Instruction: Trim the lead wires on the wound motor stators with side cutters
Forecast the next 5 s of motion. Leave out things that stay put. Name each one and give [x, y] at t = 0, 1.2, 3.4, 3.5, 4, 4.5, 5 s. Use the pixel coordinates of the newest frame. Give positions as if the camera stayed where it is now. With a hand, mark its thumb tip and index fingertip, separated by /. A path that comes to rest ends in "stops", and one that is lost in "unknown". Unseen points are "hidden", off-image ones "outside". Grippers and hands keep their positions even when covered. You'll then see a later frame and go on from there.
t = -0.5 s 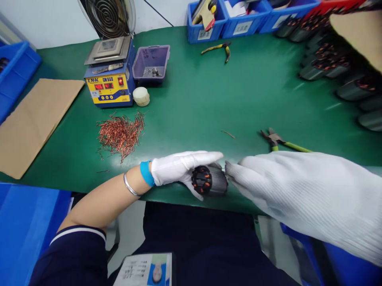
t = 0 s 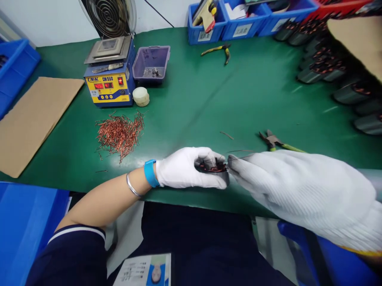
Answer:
black motor stator with copper windings: [211, 168] [212, 190] [204, 167] [202, 166] [202, 166] [202, 172] [204, 169]
left hand: [227, 188]/[210, 172] [240, 203]/[210, 188] [212, 182]/[212, 142] [211, 182]/[211, 141] [211, 182]/[210, 134] [215, 166]/[209, 166] [218, 161]/[213, 163]

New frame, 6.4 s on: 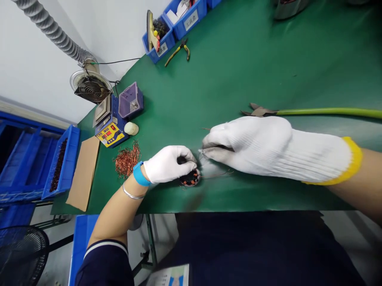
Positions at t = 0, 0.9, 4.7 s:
side cutters with long green handles: [295, 113] [295, 113] [286, 178]
left hand: [194, 165]/[193, 166] [191, 163]/[196, 161] [190, 180]/[193, 152]
right hand: [204, 148]/[207, 150] [214, 149]/[227, 153] [253, 190]/[238, 168]

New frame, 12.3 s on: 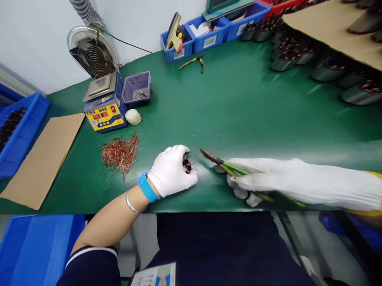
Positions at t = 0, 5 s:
black motor stator with copper windings: [187, 164] [380, 135]
side cutters with long green handles: [242, 174] outside
left hand: [192, 169]/[189, 155] [352, 121]/[339, 109]
right hand: [228, 178]/[217, 168] outside

